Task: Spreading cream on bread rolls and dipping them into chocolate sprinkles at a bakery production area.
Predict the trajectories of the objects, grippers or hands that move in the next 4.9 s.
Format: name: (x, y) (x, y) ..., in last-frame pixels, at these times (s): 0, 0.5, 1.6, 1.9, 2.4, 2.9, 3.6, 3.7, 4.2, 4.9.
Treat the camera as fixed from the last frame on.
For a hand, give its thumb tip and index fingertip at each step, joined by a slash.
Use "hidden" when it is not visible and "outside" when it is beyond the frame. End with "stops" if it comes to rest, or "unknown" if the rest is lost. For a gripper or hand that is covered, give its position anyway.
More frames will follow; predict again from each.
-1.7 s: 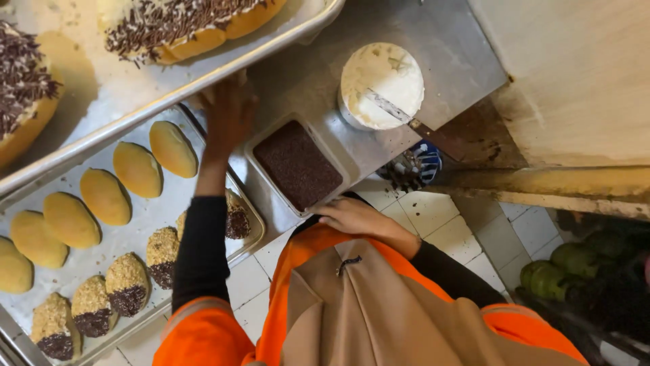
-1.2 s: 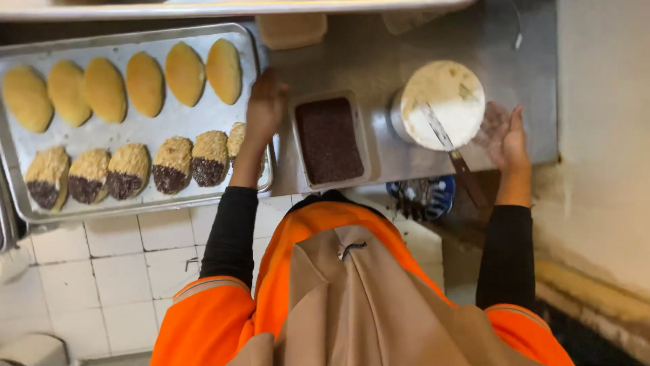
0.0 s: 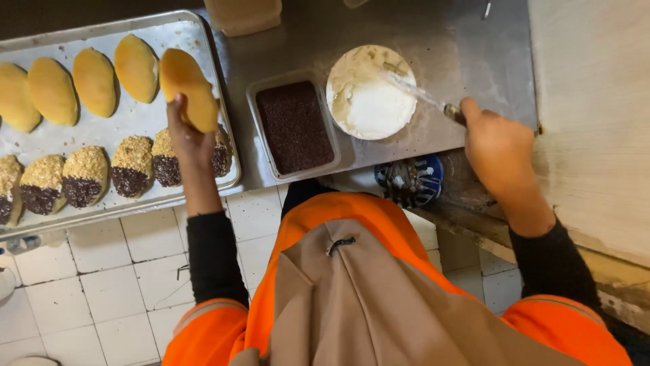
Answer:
oval bread roll: (189, 89) (255, 118) (316, 108) (324, 119) (314, 122) (313, 123) (303, 119) (300, 118) (300, 123) (291, 124)
wooden-handled icing spatula: (443, 107) (408, 133) (395, 171) (400, 146) (389, 138) (398, 140) (379, 169) (378, 173) (386, 151) (383, 171)
left hand: (177, 93)/(177, 83) (224, 121)/(249, 107) (285, 106)/(313, 98) (291, 116)/(322, 109) (284, 119)/(314, 111) (281, 123)/(308, 112) (273, 122)/(290, 97) (270, 121)/(285, 96) (273, 127)/(287, 101) (259, 125)/(271, 93)
right hand: (481, 117)/(472, 116) (422, 146)/(421, 135) (423, 199)/(421, 184) (421, 177)/(421, 164) (418, 171)/(416, 156) (423, 166)/(419, 154) (412, 187)/(409, 176) (415, 190)/(409, 179) (419, 177)/(415, 165) (421, 182)/(417, 172)

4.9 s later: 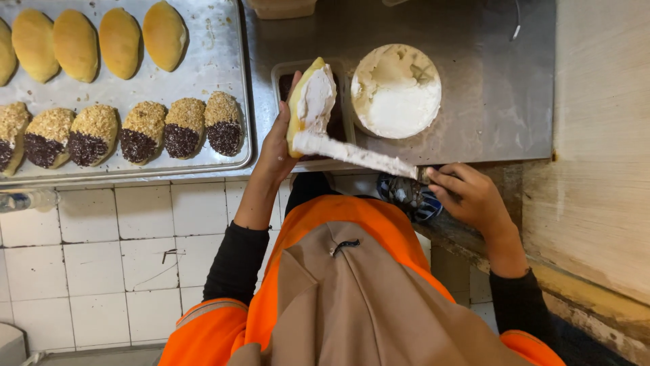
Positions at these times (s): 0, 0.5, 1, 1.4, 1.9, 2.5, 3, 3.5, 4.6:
oval bread roll: (311, 107) (316, 105) (318, 108) (312, 96) (314, 104) (301, 91) (301, 94) (299, 90) (297, 85)
wooden-handled icing spatula: (396, 167) (402, 150) (408, 134) (396, 164) (405, 147) (401, 162) (397, 164) (386, 158) (361, 165)
left hand: (279, 101)/(295, 73) (294, 106)/(306, 72) (287, 108)/(304, 75) (283, 96)/(300, 73) (286, 104)/(299, 72) (267, 82)/(301, 69) stops
right hand: (431, 184)/(429, 174) (433, 173)/(430, 161) (430, 163)/(430, 149) (430, 180)/(427, 169) (436, 166)/(434, 154) (432, 176)/(432, 166) (436, 172)/(433, 162) (413, 175)/(412, 164) (385, 187)/(382, 172)

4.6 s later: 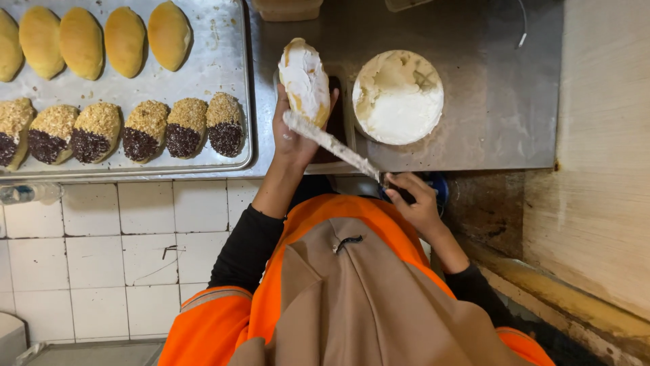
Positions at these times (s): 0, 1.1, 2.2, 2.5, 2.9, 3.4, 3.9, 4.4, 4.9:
oval bread roll: (305, 85) (291, 86) (315, 91) (315, 102) (318, 113) (308, 109) (293, 102) (308, 104) (312, 90)
wooden-handled icing spatula: (366, 167) (375, 158) (384, 130) (389, 121) (398, 116) (395, 152) (378, 167) (380, 134) (401, 112)
left hand: (276, 84)/(301, 68) (261, 84)/(282, 64) (290, 93)/(313, 77) (285, 98)/(312, 80) (298, 114)/(308, 90) (278, 109)/(308, 98) (269, 102)/(291, 84) (285, 104)/(308, 88) (279, 92)/(309, 78)
right hand: (388, 189)/(386, 175) (395, 183)/(395, 168) (398, 153)/(400, 141) (405, 147)/(406, 134) (419, 143)/(418, 130) (416, 173)/(417, 160) (404, 188)/(403, 179) (398, 162)/(399, 147) (418, 144)/(417, 132)

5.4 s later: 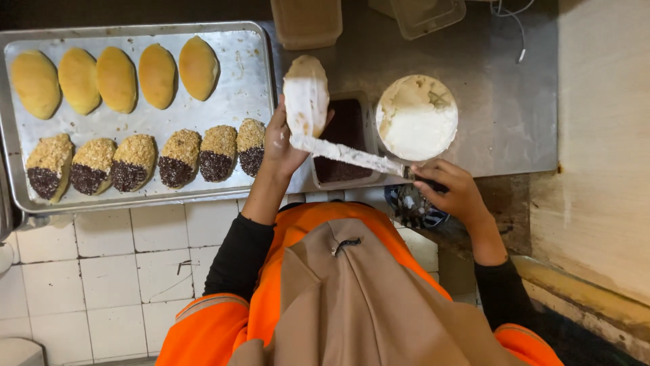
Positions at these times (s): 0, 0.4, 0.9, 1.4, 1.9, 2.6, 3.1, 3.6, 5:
oval bread roll: (306, 98) (304, 91) (304, 89) (300, 107) (298, 135) (305, 148) (319, 142) stops
wooden-handled icing spatula: (386, 165) (376, 156) (367, 151) (453, 155) (443, 145) stops
left hand: (277, 96)/(304, 87) (278, 87)/(302, 76) (279, 82)/(303, 73) (282, 102)/(305, 91) (280, 129)/(301, 123) (288, 148)/(299, 134) (306, 130)/(313, 123) (310, 127)/(316, 123) (305, 123)/(314, 122)
right hand: (415, 184)/(415, 174) (394, 181)/(392, 168) (380, 175)/(381, 164) (466, 179)/(473, 164) (381, 141)/(387, 118) (338, 139)/(336, 117) (343, 124)/(339, 109) (344, 121)/(334, 108) (343, 151)/(350, 115)

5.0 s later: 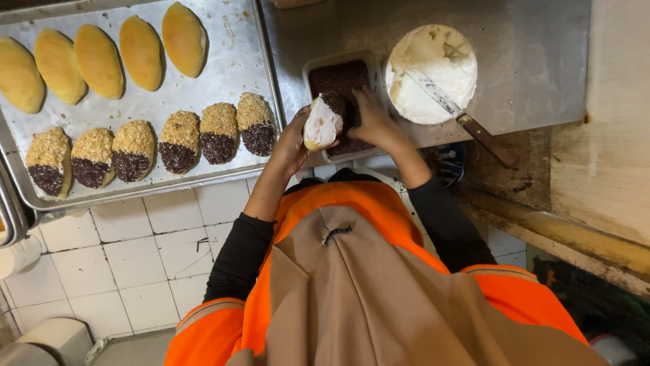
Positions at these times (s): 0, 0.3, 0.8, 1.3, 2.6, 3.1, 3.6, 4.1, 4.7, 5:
oval bread roll: (325, 121) (322, 120) (323, 124) (333, 121) (319, 134) (332, 130) (333, 122) (331, 125) (307, 106) (222, 45)
left hand: (307, 108)/(317, 103) (304, 109)/(315, 102) (306, 113)/(317, 106) (316, 109)/(325, 105) (302, 128)/(318, 117) (318, 118)/(331, 114) (316, 116)/(329, 110) (315, 118)/(327, 107) (290, 102)/(304, 92) (206, 52)/(207, 30)
right hand: (351, 133)/(355, 91) (347, 131)/(339, 90) (354, 97)/(354, 76) (362, 101)/(332, 84) (335, 94)/(337, 74) (360, 76)/(343, 77) (367, 90)/(338, 84) (379, 85)/(356, 73) (372, 88)/(355, 75) (358, 94)/(350, 86)

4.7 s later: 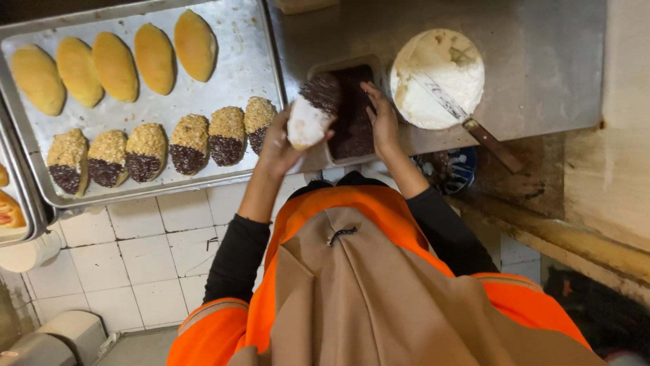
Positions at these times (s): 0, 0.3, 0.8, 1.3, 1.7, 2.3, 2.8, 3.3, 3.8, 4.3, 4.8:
oval bread roll: (313, 111) (231, 52) (234, 42) stops
oval bread roll: (195, 46) (195, 46) (195, 46) (195, 44) (195, 45) (224, 46) (339, 71) (382, 70) (429, 69) (441, 88) (410, 75)
wooden-handled icing spatula: (467, 121) (467, 121) (467, 121) (467, 121) (467, 121) (474, 111) (473, 131) (490, 153) (475, 152) (485, 147) (476, 146)
left hand: (296, 107)/(310, 97) (218, 59)/(219, 38) (215, 59)/(211, 48) (188, 53)/(174, 54) (197, 42)/(185, 50) (218, 56)/(221, 43) (322, 66)/(336, 58) (368, 69)/(377, 61) (411, 57)/(437, 57) (428, 75)/(451, 75) (391, 70)/(417, 67)
right hand: (377, 93)/(361, 81) (363, 99)/(356, 92) (348, 111)/(343, 102) (331, 114)/(329, 98) (341, 130)/(315, 104) (490, 132)/(493, 109) (489, 146)/(489, 146) (516, 176)/(500, 165) (480, 195)/(491, 177) (493, 177)/(500, 157) (489, 179)/(486, 163)

